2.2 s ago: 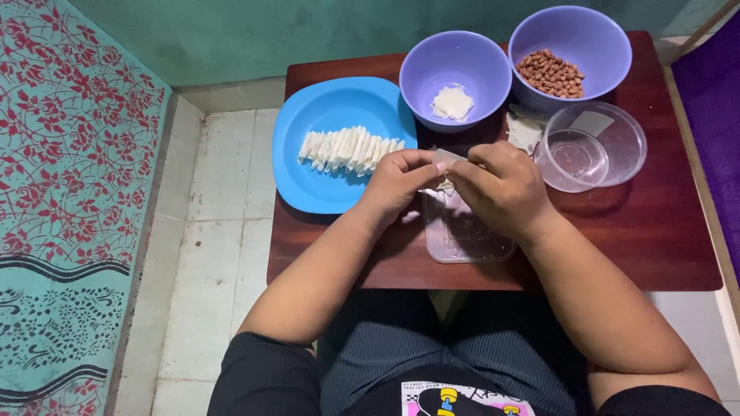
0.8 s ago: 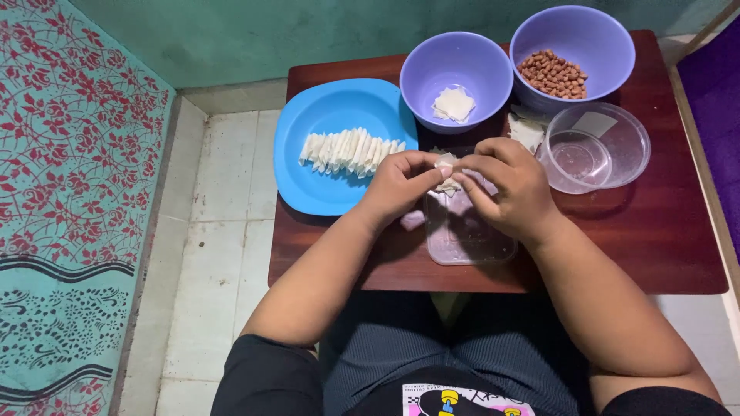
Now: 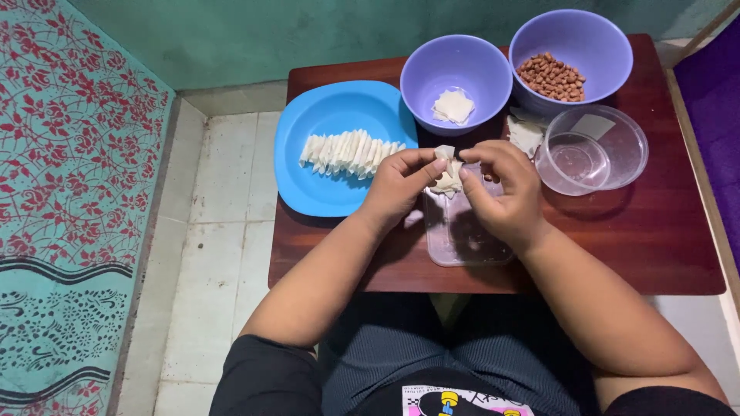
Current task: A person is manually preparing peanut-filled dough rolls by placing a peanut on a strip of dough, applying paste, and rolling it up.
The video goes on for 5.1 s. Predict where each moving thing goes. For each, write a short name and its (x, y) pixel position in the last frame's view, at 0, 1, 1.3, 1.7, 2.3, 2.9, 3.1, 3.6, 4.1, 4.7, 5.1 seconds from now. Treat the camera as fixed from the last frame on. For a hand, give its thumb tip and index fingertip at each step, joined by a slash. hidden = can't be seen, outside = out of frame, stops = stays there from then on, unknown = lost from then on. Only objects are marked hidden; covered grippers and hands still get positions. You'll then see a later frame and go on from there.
white dough wrapper roll: (444, 156) (445, 157) (445, 159) (444, 162) (453, 169) (450, 169) (450, 169) (452, 170) (452, 166) (447, 166) (444, 164)
right hand: (463, 168)/(462, 151) (473, 172)/(467, 129) (458, 169)/(451, 154) (447, 177)/(449, 161) (456, 172)/(457, 165) (456, 173)/(457, 166) (456, 172)/(456, 167) (456, 173)/(457, 164) (459, 170)/(468, 171) (455, 178)/(455, 174) (449, 176)/(451, 170)

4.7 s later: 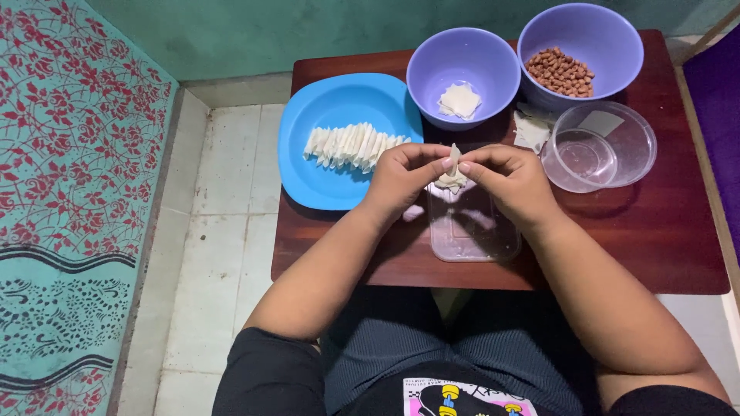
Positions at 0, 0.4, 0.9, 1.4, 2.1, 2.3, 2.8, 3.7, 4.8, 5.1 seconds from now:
white dough wrapper roll: (454, 159) (451, 158) (433, 148) (322, 134) (330, 141) (331, 141) (329, 141) (325, 142) (308, 143) (308, 143)
left hand: (450, 164)/(448, 151) (448, 165)/(446, 151) (434, 155)/(430, 135) (317, 137)/(318, 127) (320, 144)/(328, 137) (324, 144)/(328, 139) (323, 146)/(328, 143) (315, 143)/(321, 137) (405, 139)/(406, 126) (438, 167)/(450, 145)
right hand: (462, 172)/(462, 168) (456, 170)/(458, 164) (451, 173)/(452, 164) (447, 175)/(448, 164) (446, 176)/(446, 166) (446, 176)/(446, 165) (448, 175)/(448, 165) (454, 170)/(452, 161) (476, 162)/(473, 156) (454, 186)/(453, 170)

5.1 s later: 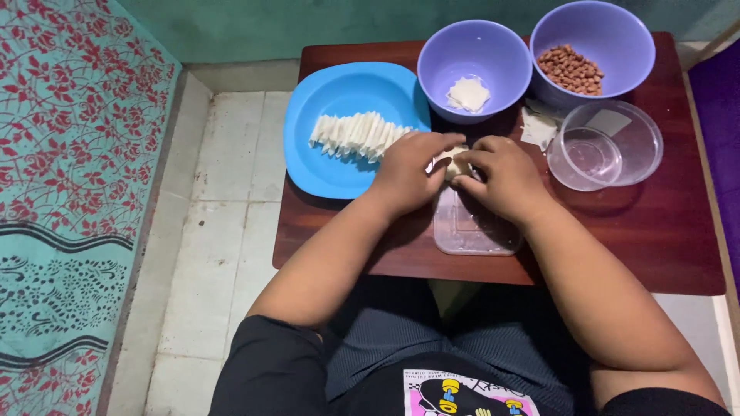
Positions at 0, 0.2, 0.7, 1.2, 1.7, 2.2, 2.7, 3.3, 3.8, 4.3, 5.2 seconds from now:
white dough wrapper roll: (454, 162) (456, 161) (466, 154) (472, 154) (470, 147) (469, 154) (464, 158) (467, 156) (458, 134) (465, 141) (469, 149)
left hand: (448, 159)/(462, 138) (447, 159)/(458, 128) (458, 166)/(461, 131) (456, 159)/(462, 146) (454, 150)/(457, 140) (462, 161)/(463, 151) (460, 152)/(458, 150) (455, 148)/(459, 156) (449, 142)/(449, 135) (456, 145)/(453, 137) (467, 164)/(467, 141)
right hand: (461, 180)/(461, 164) (462, 173)/(461, 166) (484, 148)/(478, 157) (490, 147)/(488, 152) (491, 148)/(486, 148) (481, 162)/(485, 147) (477, 164)/(478, 163) (472, 160)/(477, 148) (513, 148)/(502, 141) (505, 175)/(507, 174) (476, 169)/(473, 162)

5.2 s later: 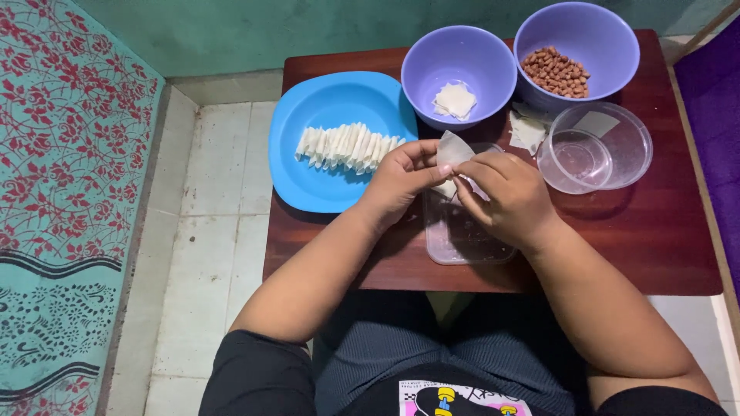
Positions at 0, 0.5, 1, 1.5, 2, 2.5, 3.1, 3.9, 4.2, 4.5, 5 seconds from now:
left hand: (452, 168)/(451, 146) (450, 176)/(452, 152) (447, 175)/(450, 164) (446, 177)/(450, 169) (445, 174)/(450, 165) (449, 176)/(453, 164) (444, 174)/(445, 170) (449, 178)/(452, 163) stops
right hand: (461, 173)/(458, 167) (456, 171)/(455, 166) (459, 173)/(457, 170) (461, 171)/(458, 168) (458, 170)/(457, 170) (458, 167)/(472, 150) (457, 172)/(465, 154) (461, 165)/(466, 164) (454, 171)/(461, 164) (457, 169)/(458, 166) (457, 169)/(461, 170)

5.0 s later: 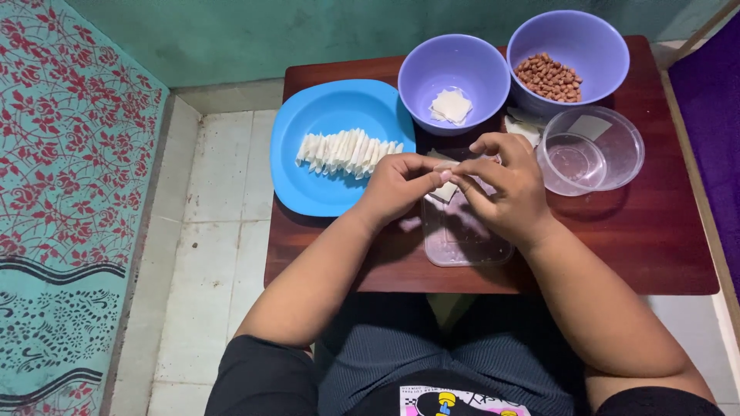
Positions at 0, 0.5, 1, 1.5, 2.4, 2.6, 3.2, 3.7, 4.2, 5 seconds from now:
white dough wrapper roll: (446, 169) (445, 170) (441, 162) (440, 154) (445, 153) (445, 154) (446, 158) (446, 155) (448, 164) (444, 163)
left hand: (446, 178)/(447, 168) (448, 184)/(449, 163) (445, 168)/(445, 163) (438, 162)/(445, 157) (444, 163)/(448, 156) (444, 163)/(448, 155) (446, 166)/(451, 153) (445, 164)/(449, 154) (450, 171)/(451, 163) (444, 163)/(447, 157)
right hand: (453, 170)/(457, 172) (455, 167)/(462, 168) (453, 169)/(454, 164) (553, 131)/(573, 138) (454, 205)/(464, 142) (457, 208)/(473, 144) (445, 209)/(461, 146) (450, 199)/(467, 139) (454, 171)/(457, 166) (451, 178)/(452, 165)

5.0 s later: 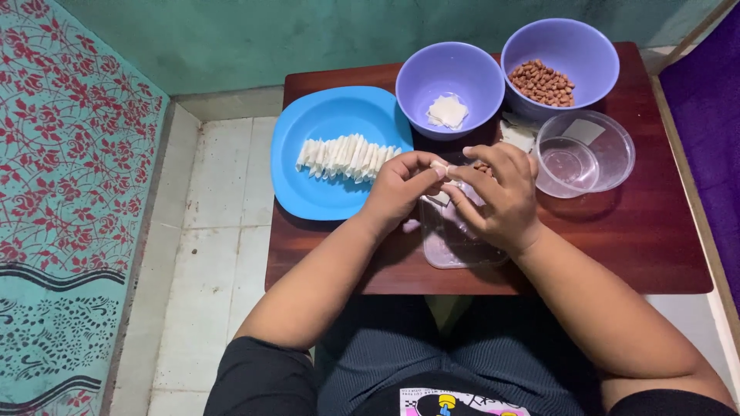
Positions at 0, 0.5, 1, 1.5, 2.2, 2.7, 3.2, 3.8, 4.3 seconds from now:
white dough wrapper roll: (441, 169) (444, 174) (453, 174) (452, 173) (445, 173) (417, 145) (326, 147) (324, 150) hidden
left hand: (441, 169)/(443, 163) (444, 175)/(444, 164) (443, 180)/(442, 167) (442, 185)/(441, 173) (439, 184)/(439, 165) (411, 157)/(410, 142) (321, 151)/(321, 145) (322, 157)/(325, 153) (353, 126)/(356, 121)
right hand: (448, 184)/(448, 171) (453, 173)/(453, 168) (455, 178)/(456, 165) (453, 177)/(455, 153) (449, 181)/(452, 180) (445, 172)/(449, 164) (447, 169)/(450, 162) (446, 169)/(450, 161) (462, 172)/(454, 162)

